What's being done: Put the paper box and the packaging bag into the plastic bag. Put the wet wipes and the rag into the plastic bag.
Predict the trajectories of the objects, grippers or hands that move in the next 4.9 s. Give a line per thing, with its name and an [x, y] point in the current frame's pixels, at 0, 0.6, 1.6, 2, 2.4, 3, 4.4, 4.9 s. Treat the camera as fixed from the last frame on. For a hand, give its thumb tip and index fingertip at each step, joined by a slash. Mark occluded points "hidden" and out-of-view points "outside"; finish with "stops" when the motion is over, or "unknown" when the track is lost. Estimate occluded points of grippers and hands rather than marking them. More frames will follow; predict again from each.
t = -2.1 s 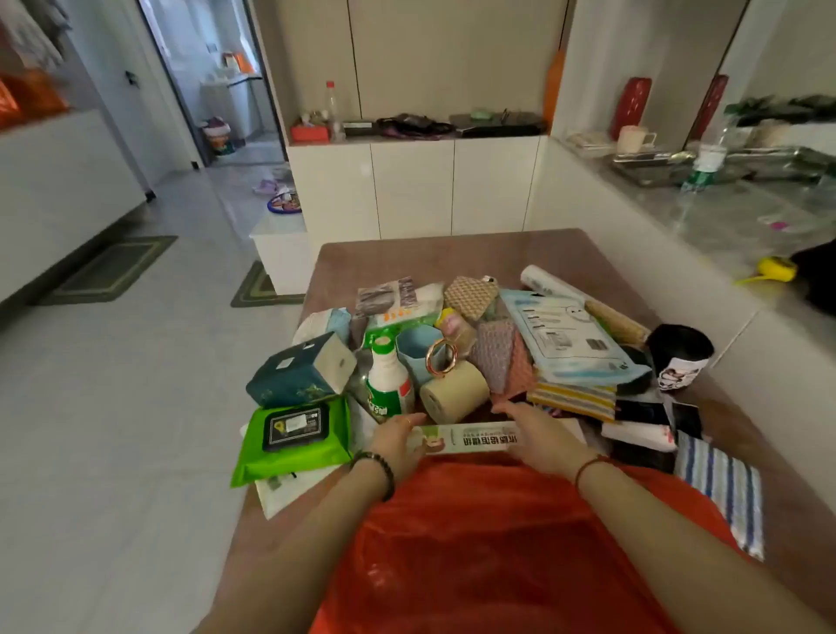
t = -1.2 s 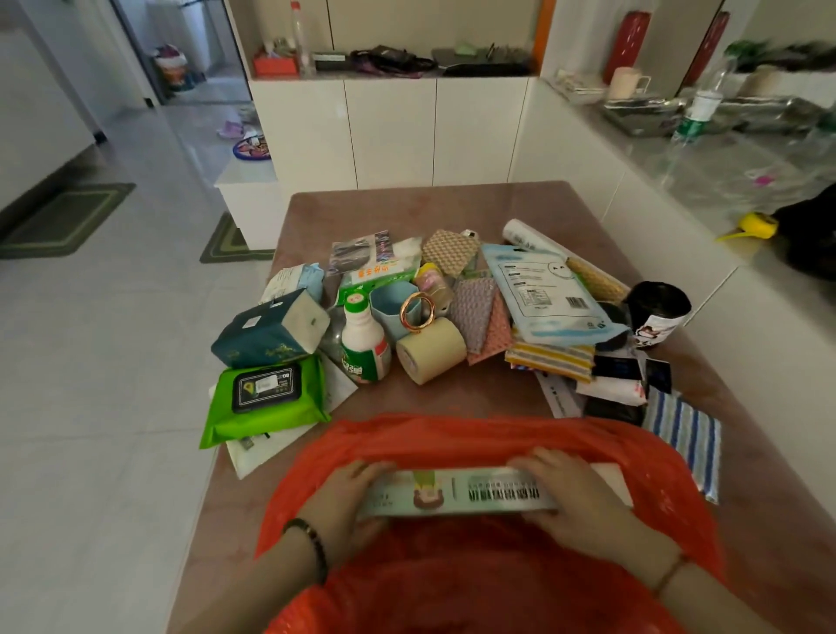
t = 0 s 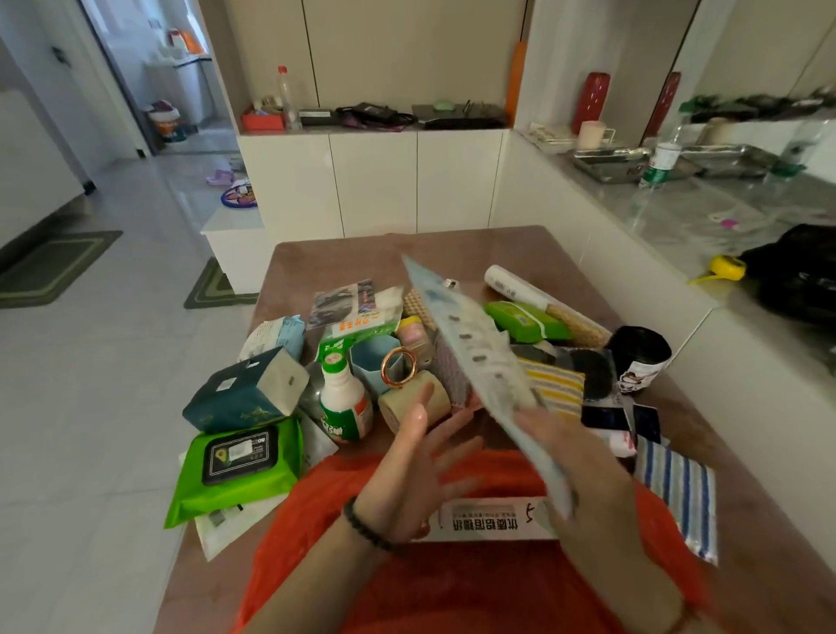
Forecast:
blue and white smiley packaging bag: [486, 373] [486, 528] [400, 616] stops
green wet wipes pack with black lid: [238, 467] [238, 467] [238, 467] [246, 464] [241, 480] [465, 570] [570, 583] [570, 583]
blue striped rag: [678, 494] [678, 494] [678, 494] [678, 494] [678, 494] [678, 494] [667, 487] [698, 462]
left hand: [447, 405]/[461, 390] outside/[462, 586] [196, 481]/[173, 463] [208, 471]/[191, 474] [187, 485]/[183, 493] [344, 580]/[343, 554] [519, 604]/[491, 557] [509, 606]/[493, 567]
right hand: [543, 445]/[514, 411] [496, 524]/[496, 501] [329, 467]/[331, 439] [260, 456]/[293, 442] [256, 464]/[276, 464] [478, 566]/[474, 531] [679, 523]/[681, 528] [704, 470]/[723, 471]

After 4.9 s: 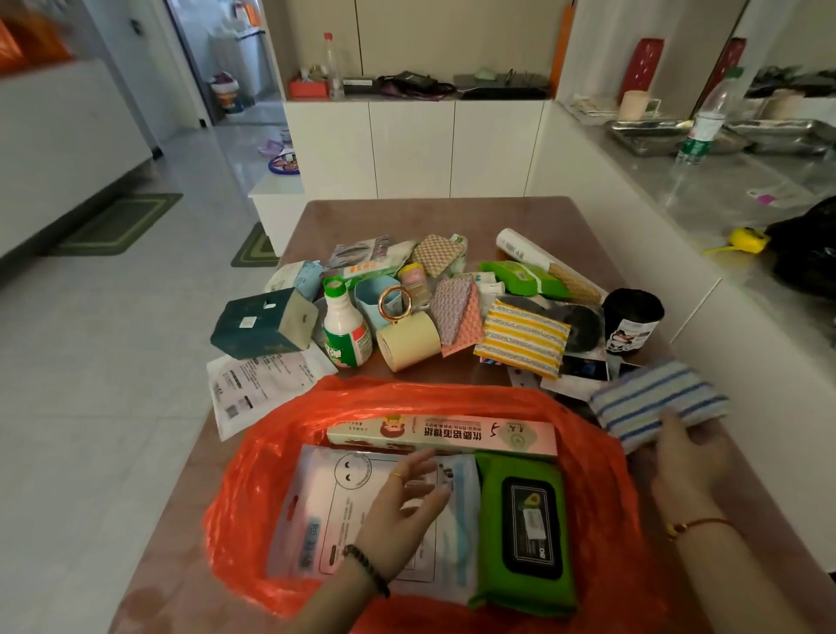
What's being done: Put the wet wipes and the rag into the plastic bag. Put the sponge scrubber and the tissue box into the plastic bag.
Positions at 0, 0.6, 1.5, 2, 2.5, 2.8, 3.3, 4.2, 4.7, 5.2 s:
blue striped rag: [657, 404] [388, 382] hidden hidden hidden hidden hidden hidden hidden hidden
yellow striped rag: [522, 339] [508, 331] [402, 350] [387, 340] [425, 352] [386, 365] [341, 369] [221, 379] stops
purple-grey sponge scrubber: [451, 307] [451, 307] [450, 300] [480, 282] [403, 393] [368, 415] [348, 508] hidden hidden hidden
pink sponge scrubber: [469, 327] [469, 327] [469, 327] [469, 327] [462, 315] [473, 287] [397, 495] [295, 458] stops
tan woven sponge scrubber: [436, 254] [436, 254] [436, 254] [436, 254] [436, 254] [436, 254] [436, 254] [436, 254] [434, 249] [457, 276]
left hand: [449, 485]/[438, 452] [398, 396]/[394, 389] [405, 349]/[404, 348] [387, 344]/[391, 344] [396, 380]/[393, 372] [361, 393]/[355, 395] [338, 458]/[330, 442] [267, 342]/[265, 328] [391, 294]/[403, 290] [453, 264]/[454, 262]
right hand: [659, 408]/[682, 416] [503, 365]/[523, 302] [450, 300]/[472, 283] [479, 247]/[483, 240] [466, 317]/[497, 303] [475, 298]/[472, 299] [367, 508]/[396, 468] [399, 350]/[397, 345] [427, 258]/[435, 263] [483, 294]/[477, 280]

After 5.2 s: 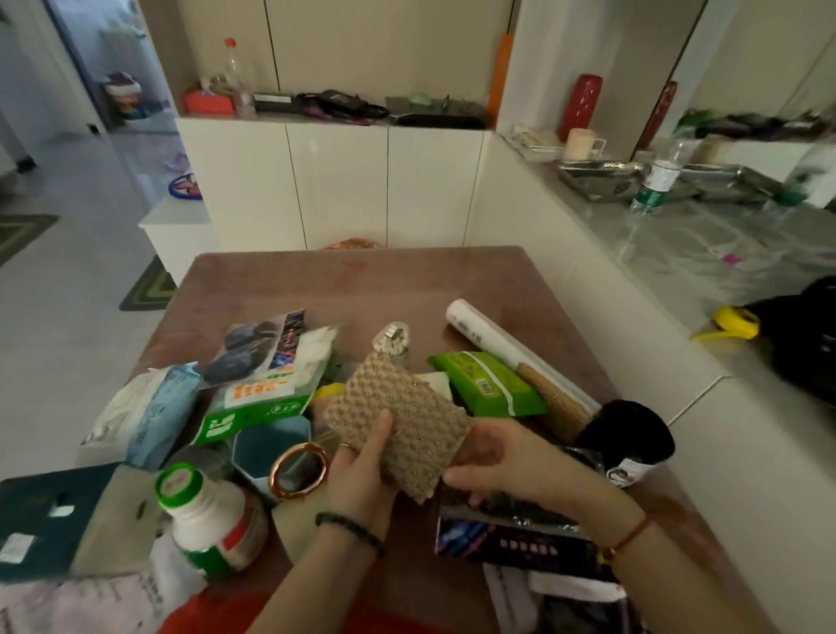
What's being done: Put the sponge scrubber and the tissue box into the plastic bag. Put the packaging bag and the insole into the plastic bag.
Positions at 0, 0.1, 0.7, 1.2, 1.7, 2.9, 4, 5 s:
tan woven sponge scrubber: [397, 425] [411, 442] [360, 551] hidden hidden hidden hidden hidden
golden sponge scrubber: [555, 403] [538, 409] [448, 561] outside outside stops
dark teal tissue box: [72, 523] [72, 523] [72, 523] [72, 523] [72, 523] outside outside outside
white packaging bag with pink mat: [98, 604] [98, 604] [98, 604] [98, 604] [98, 604] [98, 604] [98, 604] outside
left hand: [390, 413]/[393, 404] [403, 424]/[401, 421] [392, 542]/[391, 502] outside outside outside outside outside
right hand: [440, 473]/[429, 438] [523, 408]/[519, 373] [465, 571]/[471, 495] outside outside outside outside outside

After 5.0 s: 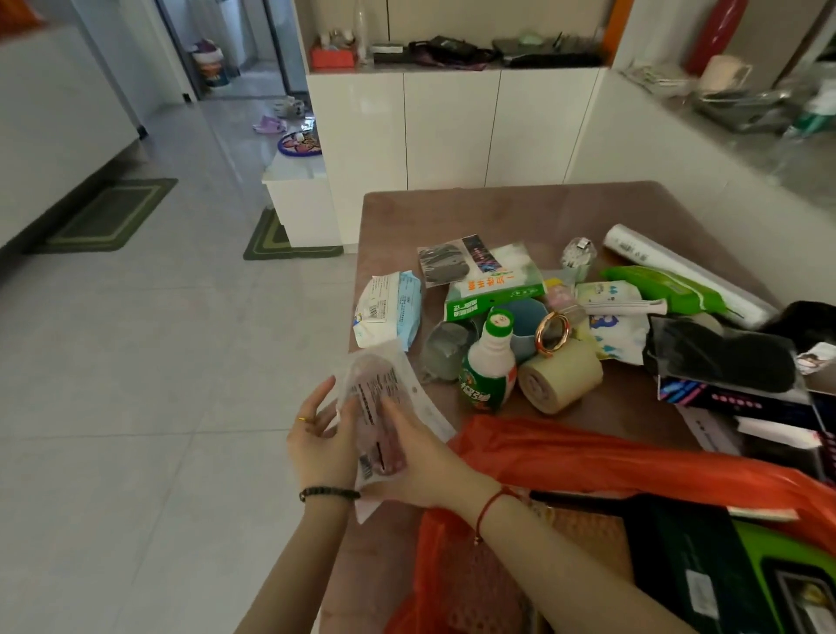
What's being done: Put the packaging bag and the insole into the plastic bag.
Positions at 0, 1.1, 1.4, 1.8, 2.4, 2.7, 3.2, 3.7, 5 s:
white packaging bag with pink mat: [385, 421] [626, 596] [581, 540] stops
packaged black insole: [728, 369] [728, 369] [728, 369] [728, 369] [728, 369] [728, 369] [737, 329] [737, 335] [726, 402]
white packet with colorful print: [779, 434] [779, 434] [779, 434] [779, 434] [779, 434] [779, 434] [779, 434] [779, 434] outside
red plastic bag: [614, 536] [658, 592] [685, 607] [661, 595] [633, 528] stops
left hand: [353, 393]/[338, 375] [498, 440]/[487, 449] [511, 434]/[522, 464] [476, 445]/[479, 457] [546, 364]/[554, 349] [687, 347]/[687, 336] [709, 344]/[692, 330] [730, 346]/[737, 345] [717, 384]/[725, 390]
right hand: [352, 493]/[379, 386] [697, 605]/[676, 555] [621, 537]/[680, 459] [618, 553]/[645, 485] [769, 424]/[774, 402] [710, 412]/[746, 354] [792, 340]/[779, 312] [832, 317]/[807, 308] outside

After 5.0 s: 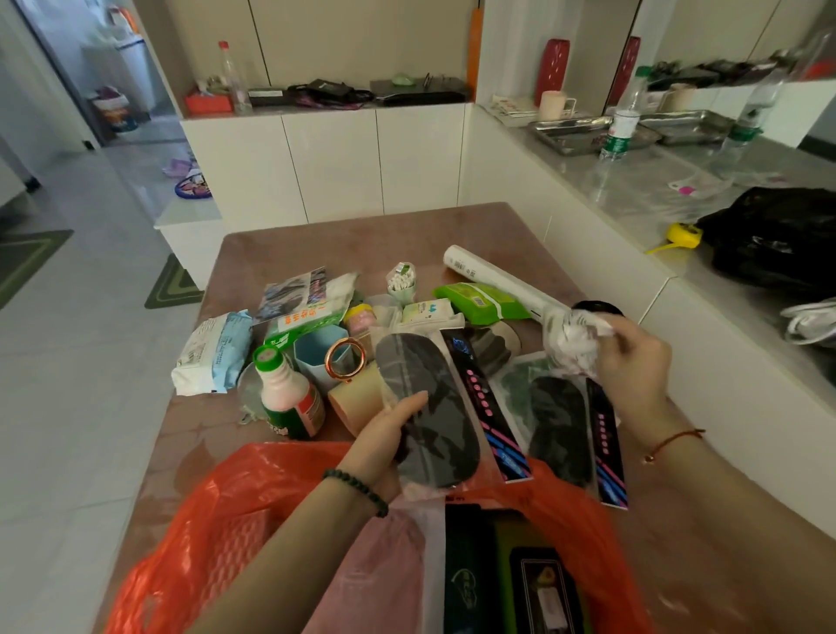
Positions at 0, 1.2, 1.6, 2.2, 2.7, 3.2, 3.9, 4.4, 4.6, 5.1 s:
packaged black insole: [447, 408] outside [494, 567] [476, 541] [476, 541] [476, 541] [476, 541] [476, 541] hidden hidden
white packet with colorful print: [575, 340] [512, 626] [529, 544] [521, 544] stops
packaged black insole: [572, 434] [572, 434] [572, 434] [570, 425] [528, 348] [399, 343] [351, 381] [362, 393] [310, 370] [385, 472]
white packaging bag with green mat: [517, 392] [517, 392] [517, 392] [517, 392] [531, 395] [542, 398] [540, 399] [619, 358] [433, 461] [393, 597]
red plastic bag: [379, 549] [404, 576] [395, 566] [431, 507] stops
left hand: [432, 393]/[449, 396] [518, 569]/[531, 593] [516, 524]/[509, 494] [474, 383]/[499, 386] [550, 364]/[541, 349] [407, 339]/[401, 328] [352, 381]/[353, 370] [337, 390]/[358, 377] [298, 419]/[370, 419] [250, 492]/[266, 454]
right hand: [605, 332]/[588, 315] [591, 476]/[578, 446] [607, 595]/[575, 548] [576, 449]/[602, 444] [565, 366]/[566, 367] [576, 405]/[587, 412] [602, 398]/[591, 404] [779, 274]/[720, 268] [525, 341]/[493, 353] [381, 606]/[385, 532]

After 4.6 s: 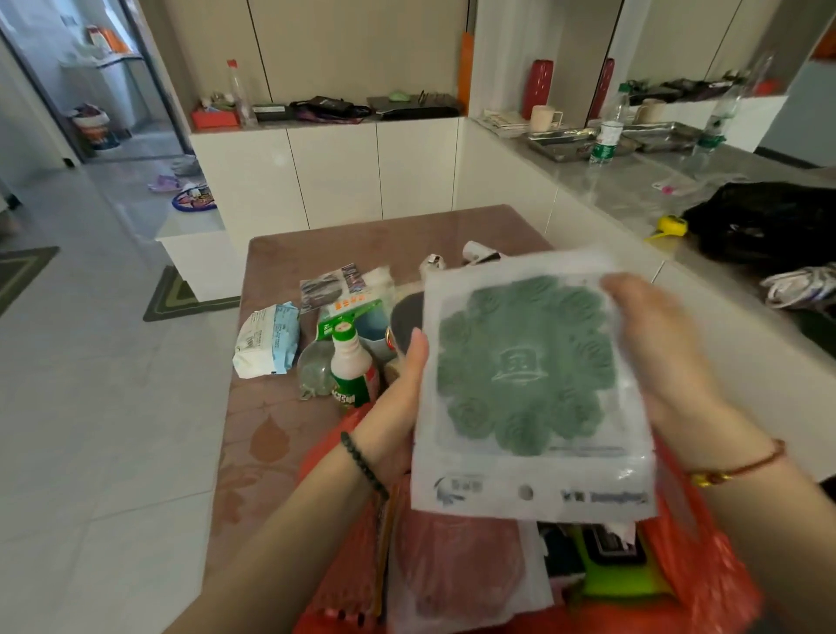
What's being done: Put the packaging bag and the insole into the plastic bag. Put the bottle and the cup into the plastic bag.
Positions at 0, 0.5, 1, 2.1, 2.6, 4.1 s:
packaged black insole: [408, 324] [479, 406] [551, 488] stops
white packaging bag with green mat: [529, 379] [485, 507] [444, 487] [457, 489] stops
white and green bottle: [353, 367] [353, 367] [353, 367] [349, 350] [427, 429] [424, 436]
red plastic bag: [522, 543] [522, 543] [505, 514] [446, 489] [492, 499] [424, 454]
left hand: [437, 341]/[478, 348] [375, 419]/[373, 396] [333, 394]/[341, 399] [313, 436]/[318, 418] [307, 370]/[307, 367] [370, 334]/[369, 326]
right hand: [603, 276]/[575, 290] [497, 494]/[481, 450] [444, 460]/[453, 425] [345, 330]/[348, 315] [467, 403]/[474, 389] [390, 374]/[426, 340]

